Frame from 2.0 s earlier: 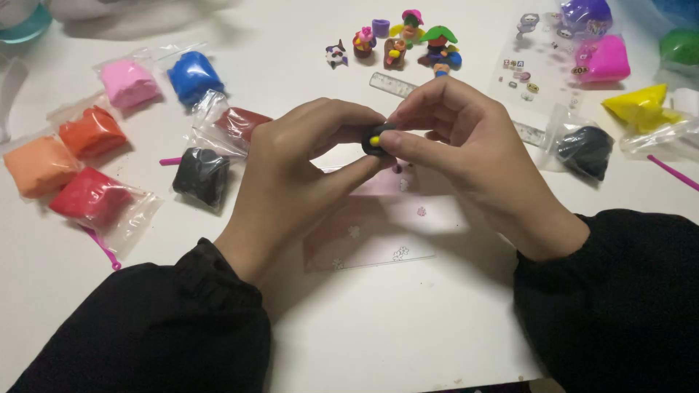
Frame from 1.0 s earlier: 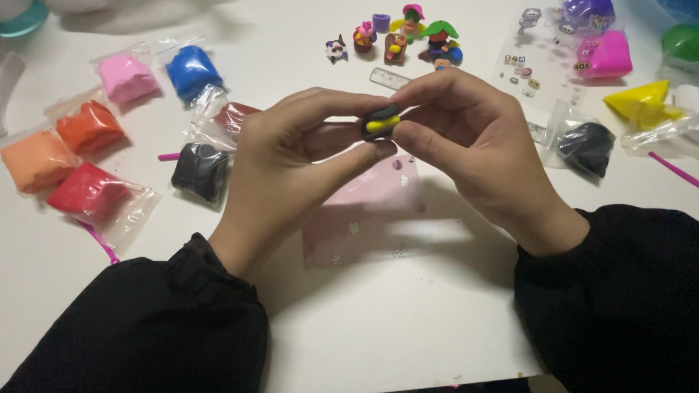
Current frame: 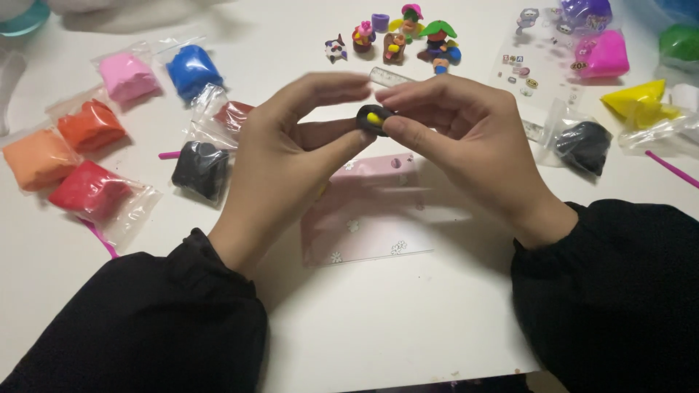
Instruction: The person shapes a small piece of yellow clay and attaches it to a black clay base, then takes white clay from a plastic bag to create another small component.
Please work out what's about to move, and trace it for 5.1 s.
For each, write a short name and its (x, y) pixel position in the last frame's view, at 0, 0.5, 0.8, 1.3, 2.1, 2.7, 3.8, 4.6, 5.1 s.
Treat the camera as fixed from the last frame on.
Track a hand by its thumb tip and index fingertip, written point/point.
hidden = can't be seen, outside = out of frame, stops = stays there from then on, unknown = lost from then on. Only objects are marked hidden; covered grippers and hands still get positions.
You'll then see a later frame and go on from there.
black clay piece with yellow stripe: (375, 119) (377, 122) (385, 128) (378, 125) (383, 136) (382, 146) (371, 148) (390, 123) (386, 123)
left hand: (364, 136)/(366, 89) (376, 127)/(385, 127) (379, 134)/(390, 134) (385, 144)/(386, 122) (391, 138)/(395, 92) (401, 138)/(401, 122) (402, 142)/(410, 131) (406, 127)/(405, 90) (390, 106)/(383, 100)
right hand: (389, 127)/(388, 107) (394, 115)/(382, 105) (389, 115)/(378, 125) (384, 121)/(371, 114) (395, 138)/(393, 107) (388, 150)/(371, 103) (379, 144)/(378, 94) (384, 130)/(371, 91) (394, 119)/(379, 82)

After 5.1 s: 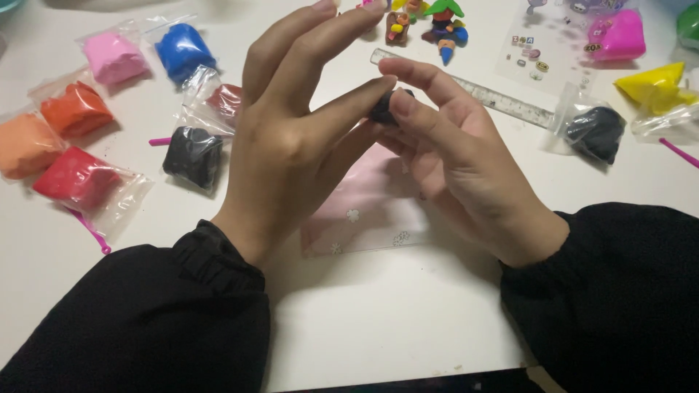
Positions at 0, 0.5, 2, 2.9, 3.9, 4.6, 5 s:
black clay piece with yellow stripe: (388, 108) (394, 108) (388, 119) (396, 126) (389, 111) (398, 117) (399, 118)
small yellow clay lump: hidden hidden hidden hidden hidden (320, 167) (332, 156)
left hand: (393, 89)/(385, 82) (404, 95)/(398, 80) (396, 120)/(399, 99) (399, 139)/(410, 102) (386, 129)/(366, 81) (363, 174)/(353, 133) (338, 163)/(318, 153)
right hand: (397, 103)/(381, 63) (391, 107)/(378, 62) (388, 119)/(387, 83) (423, 58)/(380, 78) (400, 89)/(382, 87) (392, 122)/(391, 115) (397, 117)/(395, 105)

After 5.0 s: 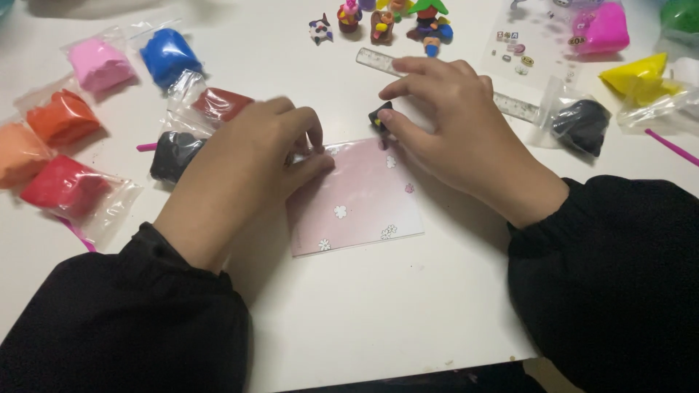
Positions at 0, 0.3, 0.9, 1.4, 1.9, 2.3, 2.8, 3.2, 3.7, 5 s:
small yellow clay lump: (320, 156) (330, 146) (353, 123) (362, 124) (373, 120) (374, 100) (360, 109) (364, 108) (378, 127) (369, 121)
left hand: (328, 162)/(308, 153) (308, 154)/(308, 155) (349, 102)/(337, 72) (352, 126)/(330, 67) (363, 106)/(376, 93) (380, 123)/(375, 80) (357, 100)/(363, 107) (363, 102)/(353, 117) (365, 119)/(346, 165) (359, 116)/(355, 164)
right hand: (384, 116)/(382, 104) (386, 108)/(382, 92) (349, 134)/(350, 101) (350, 142)/(348, 114) (371, 115)/(380, 134) (391, 88)/(361, 105) (366, 116)/(374, 115) (365, 129)/(373, 155) (372, 139)/(368, 174) (361, 133)/(383, 160)

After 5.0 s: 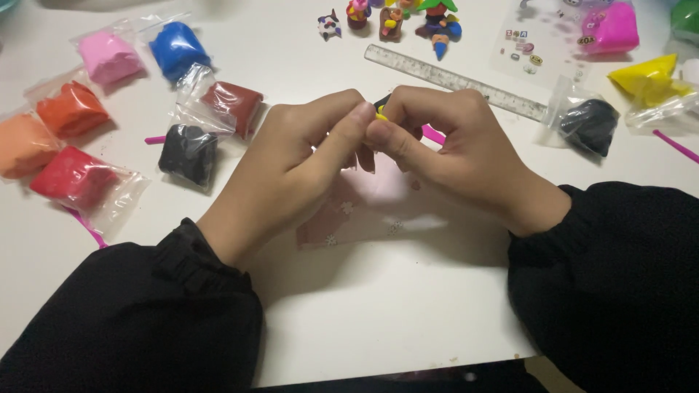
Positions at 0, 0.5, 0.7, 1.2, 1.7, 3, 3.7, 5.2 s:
small yellow clay lump: (379, 116) (376, 125) (373, 124) (369, 115) (379, 119) (384, 116) (394, 94) (378, 142)
left hand: (370, 111)/(364, 159) (372, 107)/(363, 157) (369, 103)/(369, 155) (375, 110)/(364, 151) (363, 102)/(363, 150) (322, 57)/(445, 140) (369, 95)/(391, 165) (374, 109)/(391, 189)
right hand: (370, 128)/(392, 156) (376, 125)/(401, 162) (380, 110)/(400, 150) (386, 113)/(400, 152) (379, 125)/(386, 146) (368, 135)/(360, 98) (392, 105)/(356, 77) (372, 130)/(358, 121)

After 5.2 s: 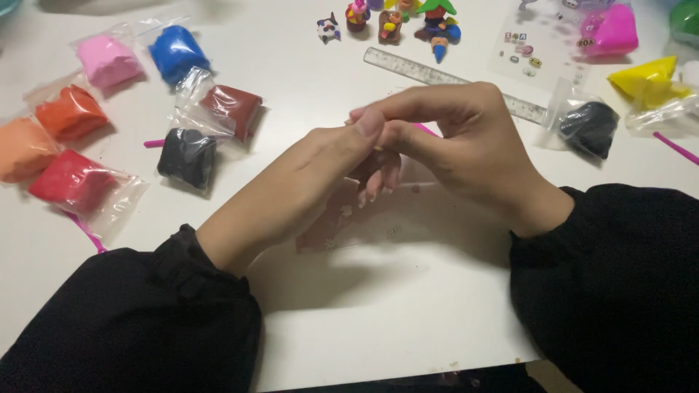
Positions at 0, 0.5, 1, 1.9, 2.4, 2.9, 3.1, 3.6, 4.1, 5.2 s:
small yellow clay lump: (379, 146) (420, 106) (469, 58) (385, 110) (357, 112) (376, 138) (375, 136) (374, 125) (373, 115) (391, 122)
left hand: (375, 113)/(393, 193) (387, 129)/(427, 171) (388, 132)/(426, 154) (387, 128)/(399, 148) (366, 111)/(373, 157) (329, 91)/(417, 141) (344, 96)/(414, 150) (371, 102)/(405, 127) (364, 97)/(367, 163) (384, 125)/(373, 161)
right hand: (373, 134)/(359, 125) (372, 132)/(343, 103) (457, 57)/(424, 74) (403, 107)/(399, 52) (380, 125)/(347, 82) (370, 162)/(348, 123) (370, 137)/(354, 121) (353, 147)/(349, 83) (370, 122)/(370, 130) (406, 90)/(428, 158)

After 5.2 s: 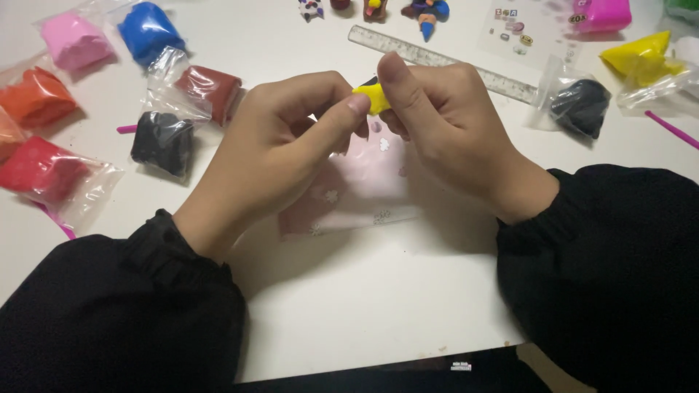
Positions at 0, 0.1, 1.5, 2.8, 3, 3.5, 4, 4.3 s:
small yellow clay lump: (372, 98) (366, 95) (373, 81) (364, 89) (367, 92) (360, 82) (359, 75) (353, 78)
left hand: (365, 101)/(356, 141) (359, 97)/(348, 139) (313, 47)/(382, 91) (367, 91)/(364, 120) (366, 91)/(366, 123) (342, 72)/(356, 113) (359, 94)/(332, 128) (353, 85)/(329, 129)
right hand: (387, 63)/(414, 138) (384, 67)/(402, 136) (350, 94)/(344, 70) (370, 71)/(368, 86) (369, 71)/(372, 87) (363, 76)/(360, 74) (368, 74)/(355, 67) (358, 82)/(352, 83)

